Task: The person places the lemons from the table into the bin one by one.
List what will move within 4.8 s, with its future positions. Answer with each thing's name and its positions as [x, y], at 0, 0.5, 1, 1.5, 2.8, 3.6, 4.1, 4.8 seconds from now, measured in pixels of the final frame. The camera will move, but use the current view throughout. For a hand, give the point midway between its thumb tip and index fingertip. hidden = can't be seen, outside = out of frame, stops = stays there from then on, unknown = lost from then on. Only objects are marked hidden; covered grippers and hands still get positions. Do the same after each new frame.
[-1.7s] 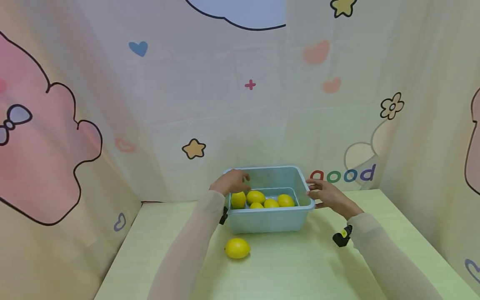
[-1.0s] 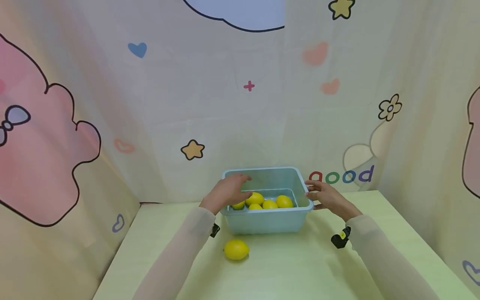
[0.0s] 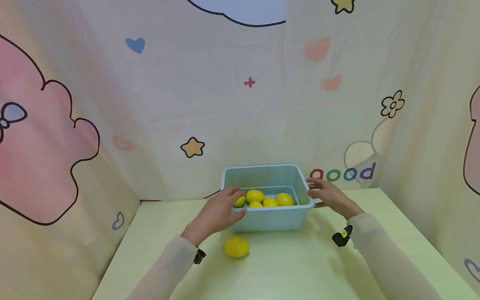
yellow lemon: [236, 247] [236, 247] [236, 247] [238, 248] [236, 257] [236, 261] [237, 258] [238, 252]
left hand: [248, 200] [244, 216] [245, 230] [246, 238] [243, 252] [243, 257] [244, 254] [245, 249]

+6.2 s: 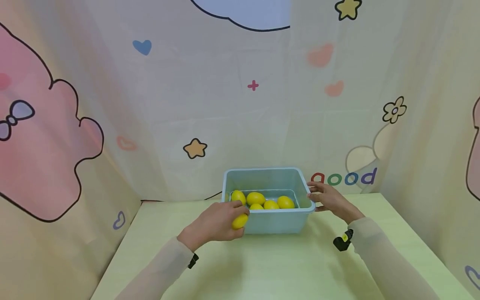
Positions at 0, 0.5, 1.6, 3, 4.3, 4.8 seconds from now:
yellow lemon: [239, 221] [238, 208] [239, 196] [241, 180] [246, 172] [247, 173]
left hand: [247, 219] [247, 205] [247, 195] [250, 181] [255, 176] [255, 176]

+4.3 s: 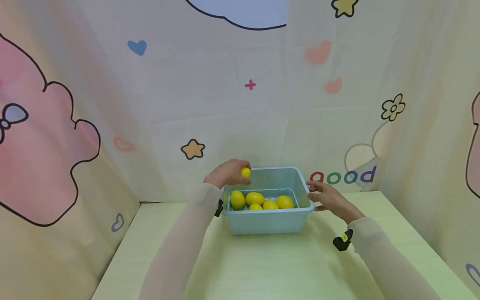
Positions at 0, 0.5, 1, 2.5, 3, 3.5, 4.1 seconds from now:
yellow lemon: [245, 172] [245, 173] [237, 189] [241, 206] stops

